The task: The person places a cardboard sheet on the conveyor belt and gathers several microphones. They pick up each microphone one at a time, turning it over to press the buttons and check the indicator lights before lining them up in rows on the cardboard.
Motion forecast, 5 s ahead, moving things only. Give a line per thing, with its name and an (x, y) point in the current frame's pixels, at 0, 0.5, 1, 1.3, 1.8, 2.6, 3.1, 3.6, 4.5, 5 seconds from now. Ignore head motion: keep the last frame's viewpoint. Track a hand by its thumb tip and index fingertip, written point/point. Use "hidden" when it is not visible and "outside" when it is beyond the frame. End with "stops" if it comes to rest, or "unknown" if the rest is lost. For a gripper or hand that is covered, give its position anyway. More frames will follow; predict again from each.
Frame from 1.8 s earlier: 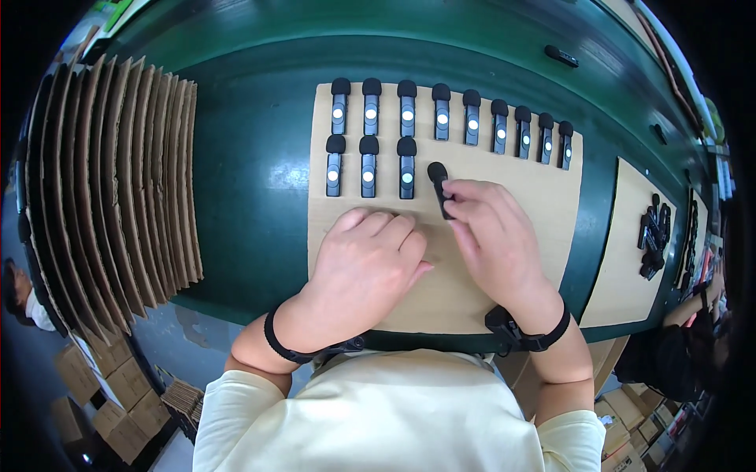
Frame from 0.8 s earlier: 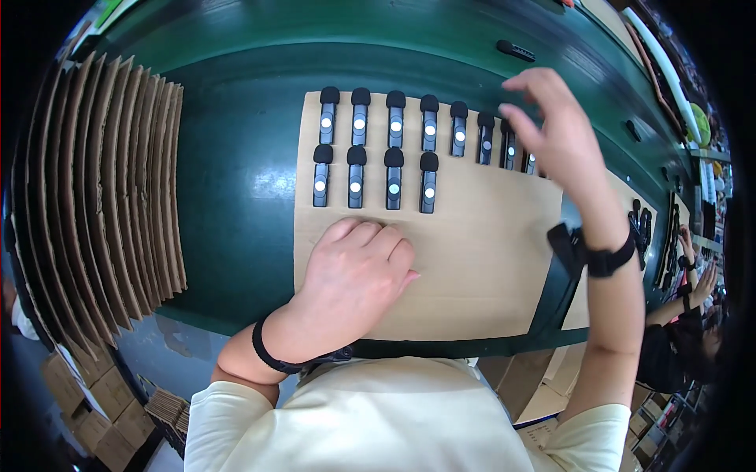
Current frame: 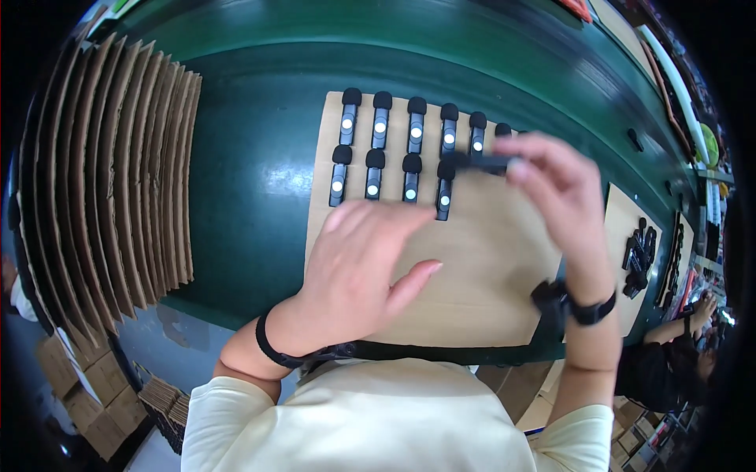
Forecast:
black clip-on microphone: (482, 163) (478, 261) (465, 277) (462, 280) (451, 289) (487, 210) (473, 200) stops
black clip-on microphone: (634, 139) (634, 139) (634, 139) (634, 139) (634, 139) (634, 139) (634, 139) (634, 139) (505, 211) (478, 265)
left hand: (425, 265)/(431, 227) (426, 271)/(437, 237) (432, 286)/(442, 257) (430, 288)/(442, 263) (438, 297)/(448, 272) (424, 278)/(433, 258) (420, 283)/(427, 264) (419, 285)/(426, 265) (432, 283)/(437, 237) (424, 271)/(426, 238)
right hand: (511, 171)/(498, 148) (475, 264)/(473, 233) (461, 287)/(473, 258) (460, 290)/(475, 262) (457, 297)/(467, 278) (486, 239)/(493, 228) (474, 235)/(478, 222) (565, 149)/(570, 130) (521, 237)/(523, 204) (474, 280)/(480, 251)

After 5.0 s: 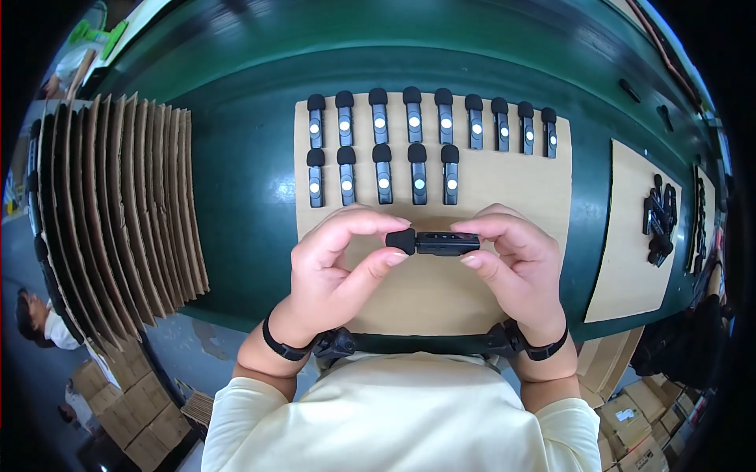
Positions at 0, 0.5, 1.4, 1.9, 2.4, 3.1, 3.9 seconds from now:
black clip-on microphone: (432, 242) (434, 244) (414, 265) (433, 268) (489, 186) (477, 180) (479, 180)
black clip-on microphone: (630, 90) (630, 90) (630, 90) (630, 90) (630, 90) (630, 90) (545, 39)
left hand: (400, 257)/(395, 223) (404, 264)/(396, 229) (422, 278)/(425, 245) (425, 279)/(431, 256) stops
right hand: (457, 261)/(458, 230) (451, 266)/(450, 229) (444, 276)/(441, 253) (435, 286)/(437, 265) (504, 212)/(504, 196) (497, 215)/(493, 196) (556, 53)/(554, 42)

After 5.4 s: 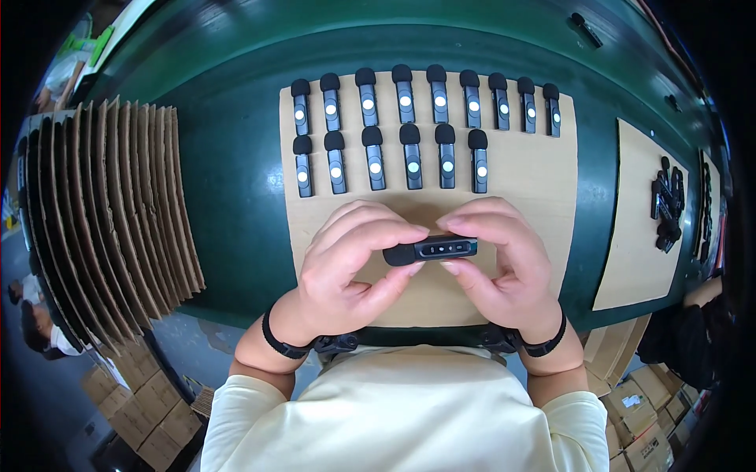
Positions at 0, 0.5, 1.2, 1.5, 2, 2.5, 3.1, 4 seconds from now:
black clip-on microphone: (430, 250) (436, 256) (431, 260) (439, 269) (507, 199) (507, 176) (507, 163) (507, 163)
black clip-on microphone: (586, 29) (586, 29) (586, 29) (586, 29) (586, 29) (586, 29) (586, 29) (455, 137)
left hand: (414, 261)/(417, 230) (419, 265)/(424, 236) (419, 269)/(420, 239) (422, 268)/(432, 242) (427, 272)/(429, 232) unknown
right hand: (446, 261)/(448, 226) (442, 264)/(446, 235) (438, 269)/(451, 250) (440, 275)/(449, 260) (513, 217)/(521, 197) (517, 211)/(511, 192) (540, 113)/(532, 80) (492, 157)/(482, 120)

